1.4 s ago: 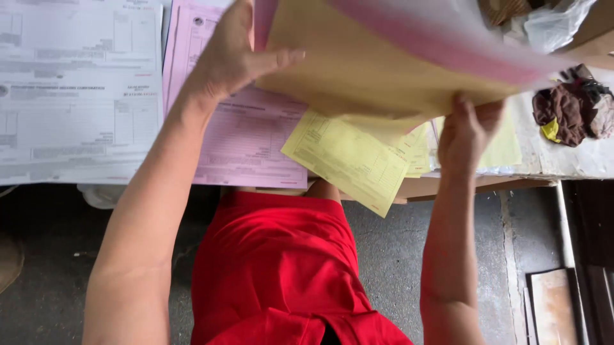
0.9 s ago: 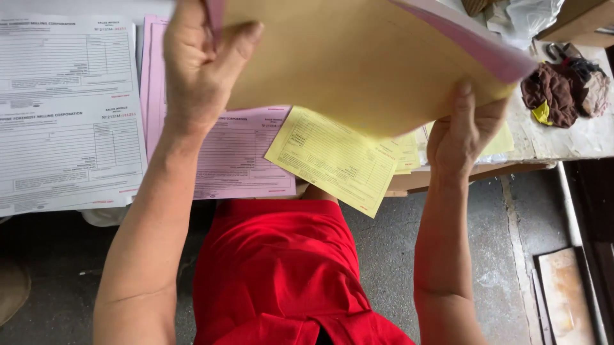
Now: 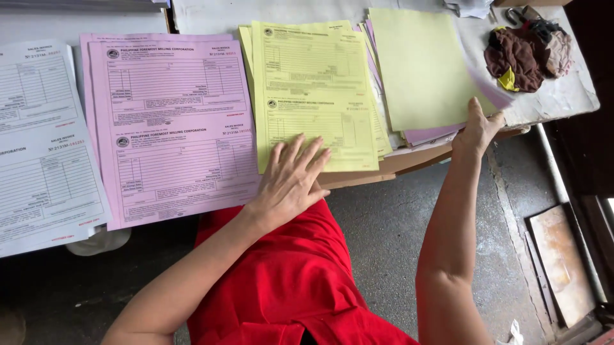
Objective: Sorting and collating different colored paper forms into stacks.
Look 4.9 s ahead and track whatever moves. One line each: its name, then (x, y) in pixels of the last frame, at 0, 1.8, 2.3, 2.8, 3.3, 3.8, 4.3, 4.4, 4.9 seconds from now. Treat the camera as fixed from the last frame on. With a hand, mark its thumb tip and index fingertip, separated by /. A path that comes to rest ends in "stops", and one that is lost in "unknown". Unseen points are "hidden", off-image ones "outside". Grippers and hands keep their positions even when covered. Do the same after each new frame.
yellow invoice sheet: (315, 96) (299, 93) stops
collated set of colored forms: hidden hidden hidden hidden hidden hidden outside outside (72, 111)
right hand: (474, 103)/(503, 101) (317, 230)/(311, 227) (318, 221)/(313, 220) (332, 264)/(329, 263) (354, 250)/(353, 250) (11, 266)/outside outside/(20, 218) outside/(10, 197) (153, 215)/(134, 200)

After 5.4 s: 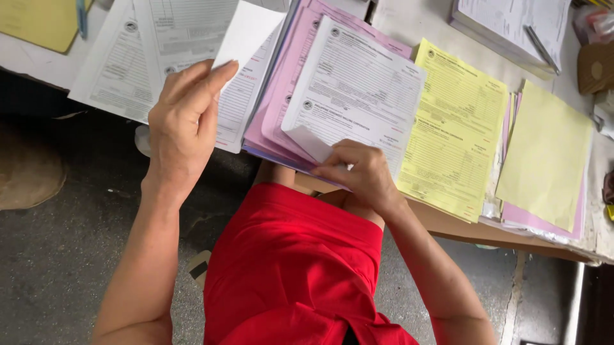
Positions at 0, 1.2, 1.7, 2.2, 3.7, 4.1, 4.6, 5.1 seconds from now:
yellow invoice sheet: (455, 129) (416, 126) hidden hidden hidden hidden hidden hidden
collated set of colored forms: (357, 96) (483, 148) (390, 100) (518, 98) (478, 135) (477, 126) (473, 127) (480, 131)
white invoice sheet: (216, 53) (326, 86) (274, 95) hidden hidden hidden hidden hidden
white invoice sheet: hidden hidden (185, 55) (185, 55) (323, 81) (318, 66) (333, 65) (329, 71)
pink invoice sheet: hidden hidden hidden (336, 96) (336, 96) (353, 127) (407, 60) (396, 67)
left hand: (217, 89)/(233, 66) (322, 168)/(313, 157) (314, 166)/(322, 161) (317, 192)/(329, 162) (305, 142)/(299, 142) (306, 135)/(296, 128) (378, 145)/(389, 116) (380, 152)/(397, 107)
right hand: (319, 167)/(329, 166) (451, 203)/(453, 198) (326, 176)/(329, 140) (570, 154)/(556, 125) (464, 194)/(465, 189) (469, 189)/(467, 188) (443, 182)/(448, 176) (443, 181)/(445, 176)

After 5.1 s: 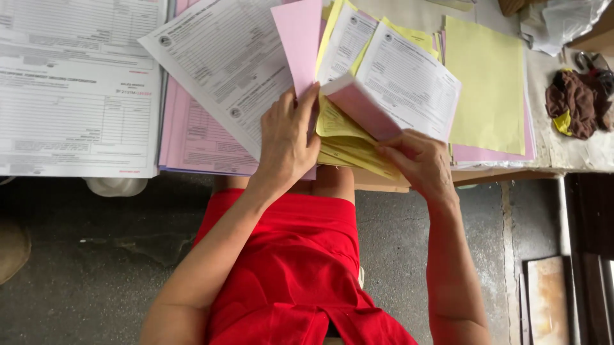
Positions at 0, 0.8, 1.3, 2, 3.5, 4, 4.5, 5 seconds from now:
collated set of colored forms: (403, 86) (388, 82) (392, 76) (428, 49) (494, 108) stops
white invoice sheet: (230, 67) (327, 117) (307, 39) hidden hidden hidden hidden hidden
collated set of colored forms: hidden hidden hidden hidden hidden (44, 52) (56, 54) (61, 47)
stack of yellow invoices: (350, 153) (350, 153) (350, 153) (350, 153) (364, 89) (327, 92) stops
left hand: (315, 134)/(313, 85) (347, 166)/(346, 169) (363, 120)/(372, 120) (328, 9)/outside (13, 146)/outside outside (0, 160)/outside (16, 160)/(9, 132)
right hand: (383, 146)/(384, 140) (401, 130)/(387, 123) (382, 130)/(387, 123) (544, 73)/outside (368, 139)/(369, 114) (76, 169)/(54, 128) (53, 130)/(79, 122) (113, 44)/(99, 21)

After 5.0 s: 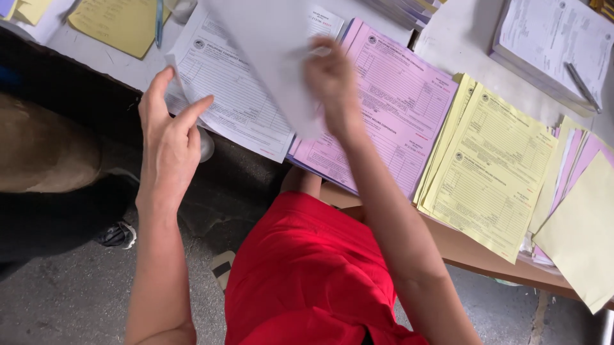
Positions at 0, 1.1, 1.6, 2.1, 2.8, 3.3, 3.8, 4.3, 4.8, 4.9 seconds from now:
collated set of colored forms: (273, 53) (396, 127) (582, 157) (511, 170) (524, 157) (291, 72) (304, 71) (415, 54) (416, 132) (418, 123)
white invoice sheet: hidden hidden hidden hidden hidden hidden hidden (248, 71) (235, 66) (256, 68)
left hand: (195, 121)/(203, 100) (212, 145)/(218, 125) (346, 207)/(364, 184) (349, 206)/(366, 184) (423, 246)/(442, 216) (292, 230)/(299, 202) (213, 128)/(218, 108) (203, 123)/(201, 121) (205, 89)/(216, 65) (224, 99)/(246, 83)
right hand: (310, 63)/(311, 44) (366, 183)/(376, 193) (573, 212)/(579, 198) (469, 234)/(471, 228) (539, 191)/(553, 171) (245, 142)/(244, 119) (250, 124)/(261, 119) (456, 75)/(445, 16) (373, 198)/(372, 189) (374, 193)/(376, 188)

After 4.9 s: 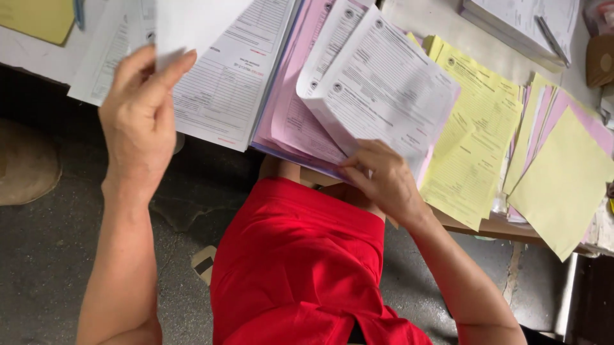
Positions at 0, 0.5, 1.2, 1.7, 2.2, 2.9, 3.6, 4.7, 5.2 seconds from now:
collated set of colored forms: (384, 91) (477, 100) (497, 138) (497, 139) (608, 173) (513, 109) (501, 104) (503, 123) (594, 103)
white invoice sheet: (197, 43) (311, 82) (329, 76) (386, 95) (438, 112) (401, 77) (413, 62) (426, 69) hidden
pink invoice sheet: hidden (356, 167) (350, 138) (339, 65) (497, 159) (463, 166) hidden hidden hidden
left hand: (166, 82)/(186, 61) (295, 172)/(306, 156) (296, 154)/(293, 148) (293, 126)/(309, 107) (415, 186)/(431, 178) (436, 179)/(425, 166) (441, 163)/(442, 162) (421, 142)/(418, 119) (414, 151)/(419, 115)
right hand: (346, 169)/(347, 163) (495, 112)/(514, 85) (448, 209)/(459, 187) (454, 211)/(462, 198) outside (521, 145)/(503, 135) (479, 154)/(475, 144) (443, 167)/(444, 147) outside

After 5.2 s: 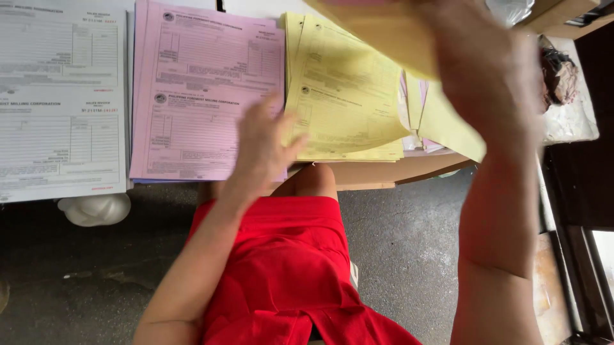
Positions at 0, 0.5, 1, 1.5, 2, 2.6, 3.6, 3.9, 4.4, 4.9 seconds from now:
collated set of colored forms: (393, 29) (349, 60) (332, 51) (315, 43) (470, 79) (462, 97) (440, 71) (434, 67) stops
white invoice sheet: (62, 101) (62, 101) (62, 101) (62, 101) (62, 101) (62, 101) (62, 101) (62, 101) (62, 101) outside
left hand: (302, 130)/(288, 96) (271, 38)/outside (245, 29)/(227, 3) (240, 30)/outside (335, 165)/(334, 135) (323, 161)/(324, 135) (230, 152)/(233, 125) (78, 164)/(58, 139) outside outside
right hand: (454, 37)/(440, 26) (429, 73)/(493, 47) (407, 65)/(422, 44) (399, 64)/(426, 32) (486, 126)/(502, 112) (480, 137)/(499, 133) (472, 111)/(493, 104) (403, 64)/(404, 56) (39, 196)/(17, 177) (31, 156)/(52, 152)

